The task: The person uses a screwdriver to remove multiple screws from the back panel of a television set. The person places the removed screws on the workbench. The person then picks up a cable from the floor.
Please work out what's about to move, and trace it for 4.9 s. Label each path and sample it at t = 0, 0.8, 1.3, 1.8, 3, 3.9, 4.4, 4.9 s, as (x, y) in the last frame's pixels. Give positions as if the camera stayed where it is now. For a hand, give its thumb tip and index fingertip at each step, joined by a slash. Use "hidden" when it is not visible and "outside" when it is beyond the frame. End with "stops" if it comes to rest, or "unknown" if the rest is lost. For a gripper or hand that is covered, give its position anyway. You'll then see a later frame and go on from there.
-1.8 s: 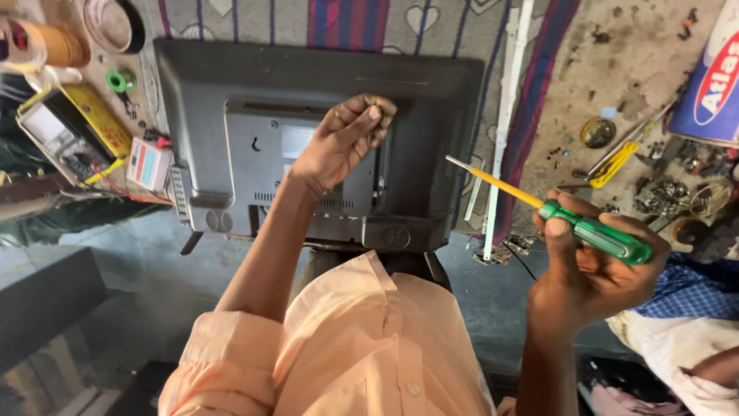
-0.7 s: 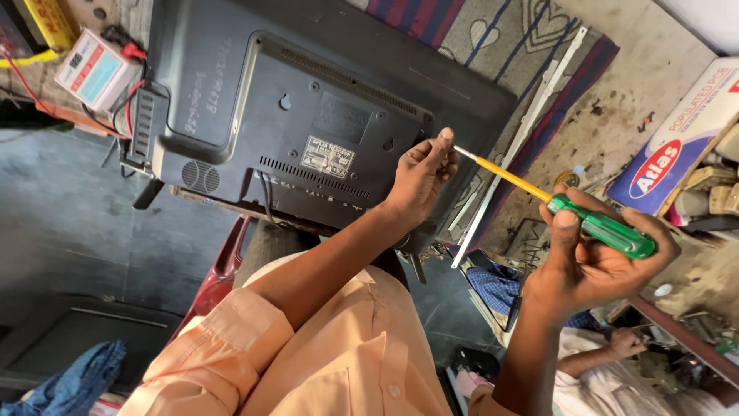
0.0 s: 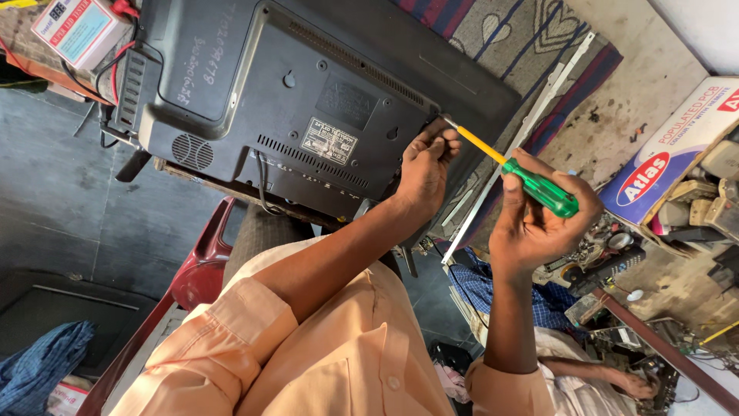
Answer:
green-handled screwdriver with yellow shaft: (512, 168) (510, 143) (508, 132) (526, 124) (524, 114) (363, 127) (281, 126) (285, 123)
left hand: (439, 136)/(450, 123) (436, 153)/(448, 148) (337, 179)/(352, 177) (307, 162)/(320, 157) (300, 140)/(301, 101) (290, 133)/(298, 106) (295, 137)/(309, 107) (286, 119)/(296, 106)
right hand: (516, 172)/(558, 176) (500, 137)/(571, 123) (494, 127)/(546, 108) (516, 118)/(570, 97) (522, 113)/(557, 95) (369, 130)/(404, 107) (281, 124)/(279, 95) (282, 121)/(283, 87)

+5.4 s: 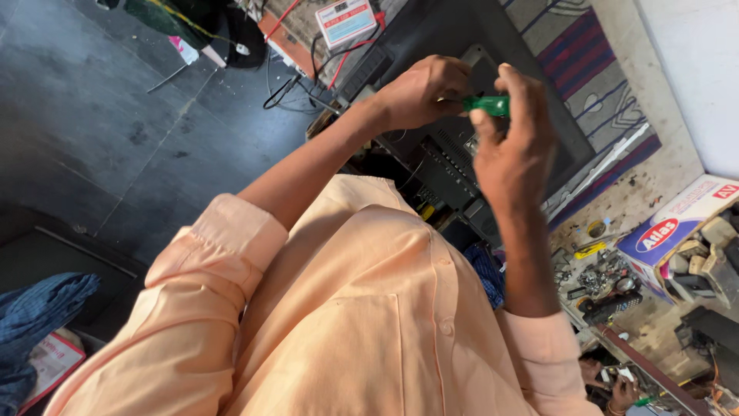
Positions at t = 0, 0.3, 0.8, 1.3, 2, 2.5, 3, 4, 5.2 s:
green-handled screwdriver with yellow shaft: (476, 104) (473, 103) (467, 101) (466, 96) (491, 85) (497, 76) (553, 99) (606, 82) (584, 16)
left hand: (464, 109)/(467, 90) (462, 111)/(452, 96) (461, 109)/(459, 96) (448, 105)/(444, 97) (406, 79)/(417, 72) (416, 69)/(417, 70) (443, 49)/(440, 63) (492, 40)/(489, 60) (494, 53)/(506, 52)
right hand: (470, 107)/(498, 76) (479, 104)/(515, 122) (483, 103)/(506, 97) (472, 90)/(499, 100) (482, 80)/(506, 62) (487, 71)/(519, 52) (565, 96)/(624, 92) (626, 82)/(667, 98) (584, 23)/(637, 5)

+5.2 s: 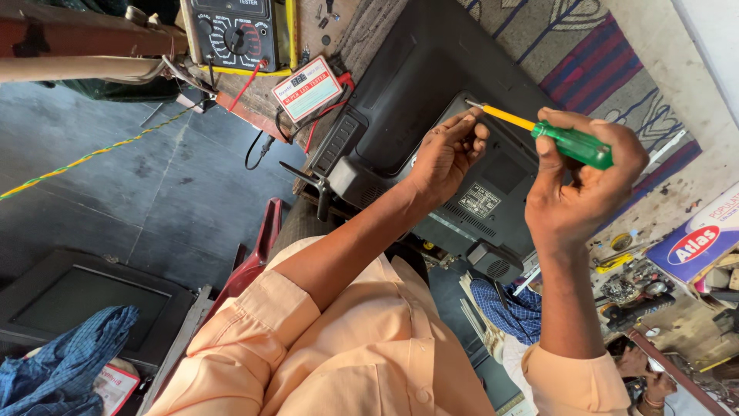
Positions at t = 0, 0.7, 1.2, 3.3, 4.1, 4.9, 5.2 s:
green-handled screwdriver with yellow shaft: (540, 129) (528, 101) (528, 86) (570, 152) (560, 120) (622, 151) (668, 224)
left hand: (468, 116)/(482, 112) (496, 108)/(486, 94) (498, 97)/(496, 84) (581, 133)/(589, 107) (433, 134)/(435, 130) (485, 112)/(482, 120) (516, 131)/(515, 141)
right hand: (543, 134)/(594, 126) (509, 97)/(572, 69) (543, 102)/(586, 110) (499, 79)/(508, 71) (553, 116)/(603, 100) (635, 137)/(696, 129) (690, 231)/outside

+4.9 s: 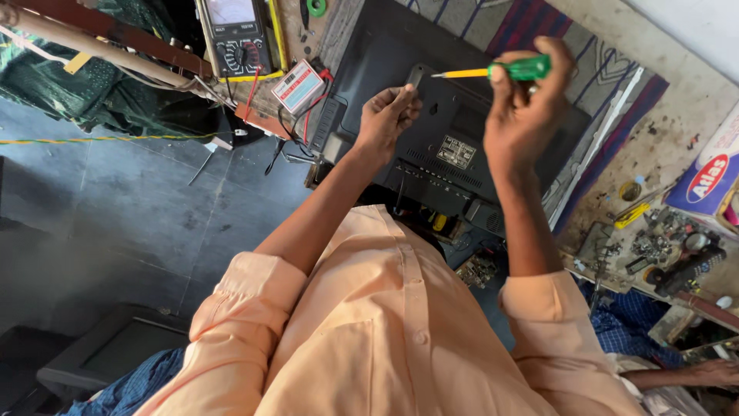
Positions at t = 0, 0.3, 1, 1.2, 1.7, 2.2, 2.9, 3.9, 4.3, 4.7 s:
green-handled screwdriver with yellow shaft: (493, 72) (548, 122) (599, 160) (610, 154) (582, 127) (546, 103) (532, 83) (523, 86) (530, 71) (558, 99)
left hand: (409, 86)/(412, 96) (438, 96)/(443, 106) (487, 126)/(493, 130) (489, 128)/(497, 133) (487, 118)/(495, 115) (483, 113)/(495, 114) (489, 116)/(487, 118) (499, 101)/(506, 90) (492, 86)/(493, 77) (470, 141)/(475, 137)
right hand: (500, 58)/(536, 34) (566, 122)/(615, 115) (616, 162)/(659, 168) (625, 159)/(669, 161) (587, 135)/(637, 129) (544, 111)/(585, 91) (535, 94)/(557, 67) (525, 83)/(544, 64) (528, 85)/(539, 78) (553, 99)/(596, 80)

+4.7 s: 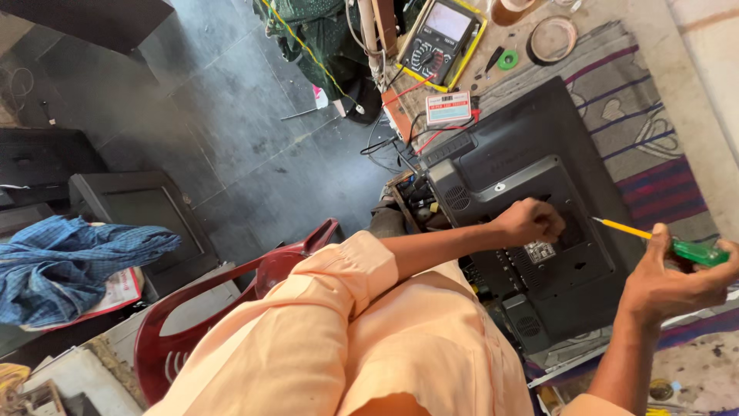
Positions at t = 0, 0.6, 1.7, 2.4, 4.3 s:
green-handled screwdriver with yellow shaft: (665, 242) (668, 229) (692, 218) (698, 218) (684, 212)
left hand: (550, 229)/(556, 229) (529, 220)/(534, 226) (534, 200)/(532, 201) (539, 199)/(540, 198) (537, 197)/(538, 194)
right hand: (659, 238)/(716, 245) (655, 220)/(728, 221) (671, 210)/outside (684, 212)/outside (669, 207)/(705, 210)

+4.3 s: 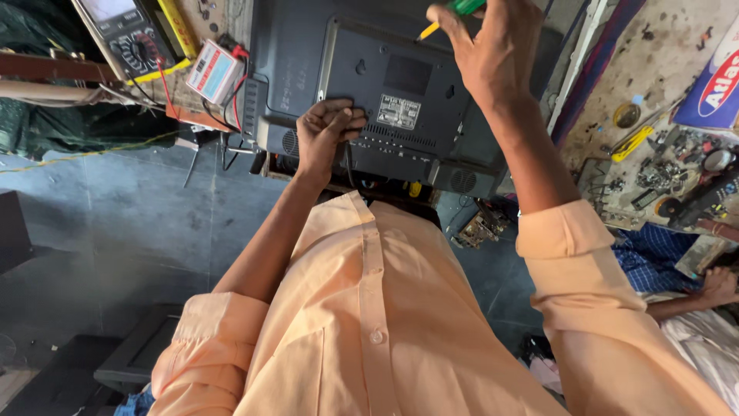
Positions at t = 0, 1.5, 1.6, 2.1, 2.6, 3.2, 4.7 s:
green-handled screwdriver with yellow shaft: (450, 13) (560, 222) (550, 219) (511, 198) (499, 186) (495, 158) (480, 153)
left hand: (349, 107)/(351, 101) (465, 167)/(471, 170) (465, 168)/(473, 169) (464, 165)/(474, 163) (468, 166)/(474, 160) (478, 156)/(484, 147) (449, 151)/(457, 129)
right hand: (435, 21)/outside (575, 229)/(611, 235) (559, 227)/(598, 231) (515, 204)/(548, 203) (497, 189)/(526, 177) (496, 178)/(518, 155) (534, 167)/(545, 143)

